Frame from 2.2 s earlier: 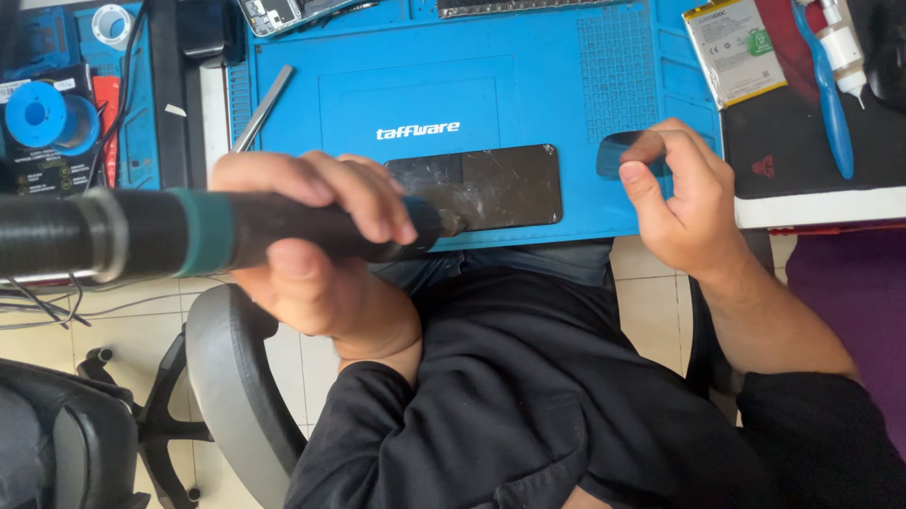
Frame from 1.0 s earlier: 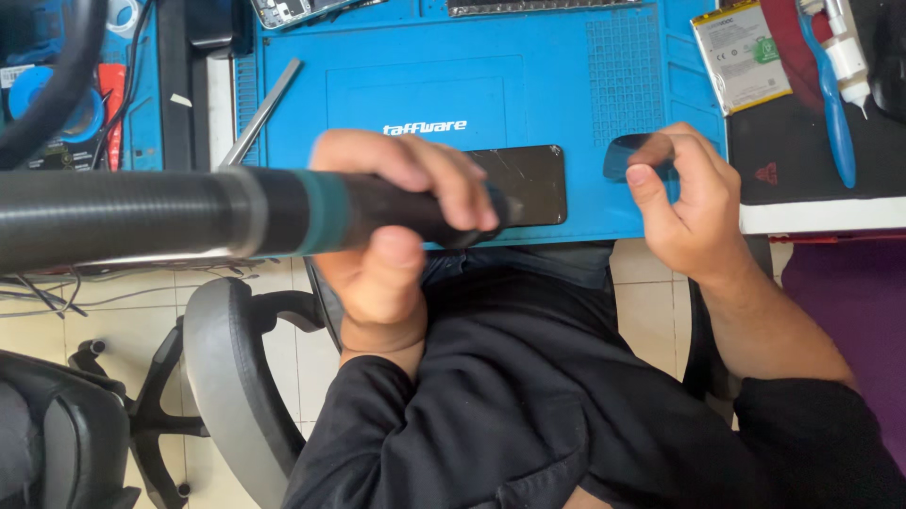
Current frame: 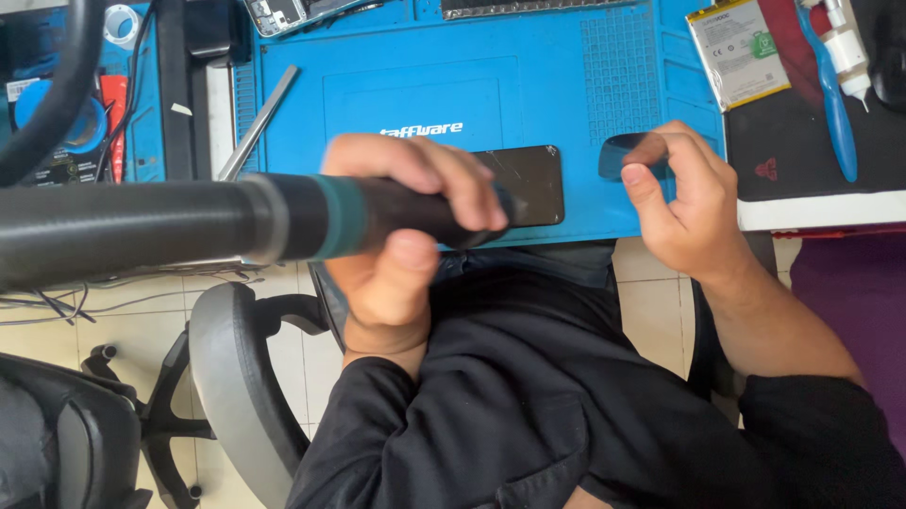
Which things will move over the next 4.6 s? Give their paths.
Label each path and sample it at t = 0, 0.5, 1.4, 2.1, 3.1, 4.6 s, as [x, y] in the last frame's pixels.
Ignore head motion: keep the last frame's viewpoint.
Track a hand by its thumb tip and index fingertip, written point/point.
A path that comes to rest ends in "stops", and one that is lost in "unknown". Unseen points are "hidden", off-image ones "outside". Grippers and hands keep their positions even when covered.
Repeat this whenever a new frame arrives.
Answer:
black and teal hot air gun: [392, 215] [304, 242] [400, 236] [342, 225] [389, 215] [231, 255]
left hand: [423, 238]/[417, 182] [322, 254]/[318, 190] [435, 271]/[424, 193] [366, 255]/[371, 181] [419, 240]/[415, 180] [225, 281]/[238, 202]

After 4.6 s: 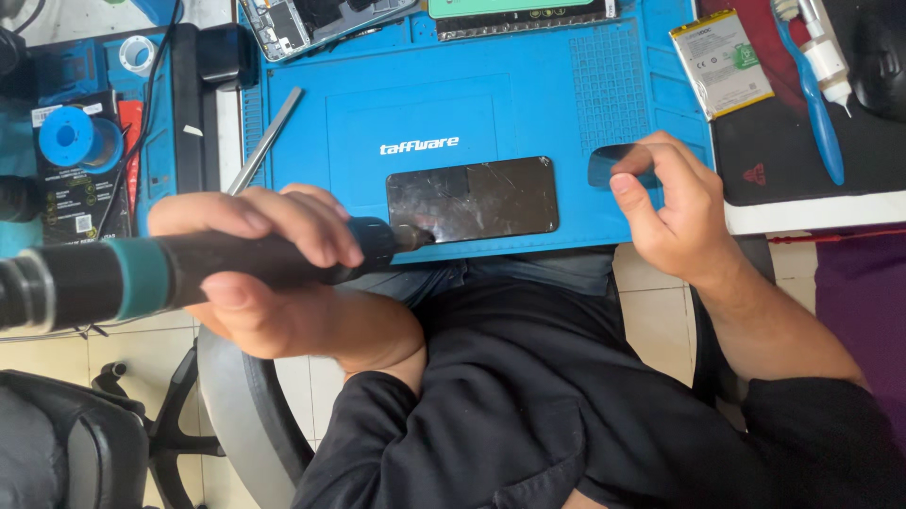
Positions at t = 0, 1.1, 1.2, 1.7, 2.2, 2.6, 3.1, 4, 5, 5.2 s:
black and teal hot air gun: [234, 266] [238, 257] [246, 253] [376, 222] [231, 213] [266, 154] [411, 146] [219, 182] [171, 212] [259, 173]
left hand: [227, 290]/[241, 215] [222, 292]/[247, 207] [235, 288]/[258, 205] [399, 257]/[406, 189] [207, 240]/[246, 173] [201, 146]/[234, 121] [438, 145]/[464, 149] [193, 190]/[237, 151] [114, 209]/[154, 182] [260, 168]/[277, 145]

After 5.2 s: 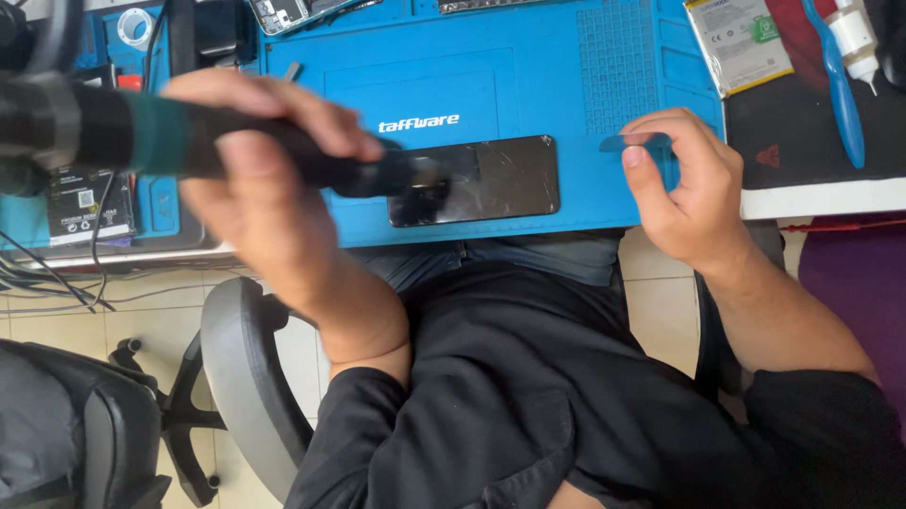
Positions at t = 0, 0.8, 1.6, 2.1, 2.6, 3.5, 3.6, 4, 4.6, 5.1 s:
black and teal hot air gun: [248, 146] [167, 151] [432, 137] [156, 212] [214, 179] [148, 232] [164, 220] [397, 172] [123, 250] [433, 176]
left hand: [247, 140]/[268, 117] [128, 138]/[172, 118] [456, 139]/[442, 109] [98, 216]/[141, 170] [195, 184]/[228, 141] [96, 241]/[130, 180] [120, 230]/[158, 173] [422, 188]/[410, 132] [66, 263]/[108, 199] [446, 189]/[432, 142]

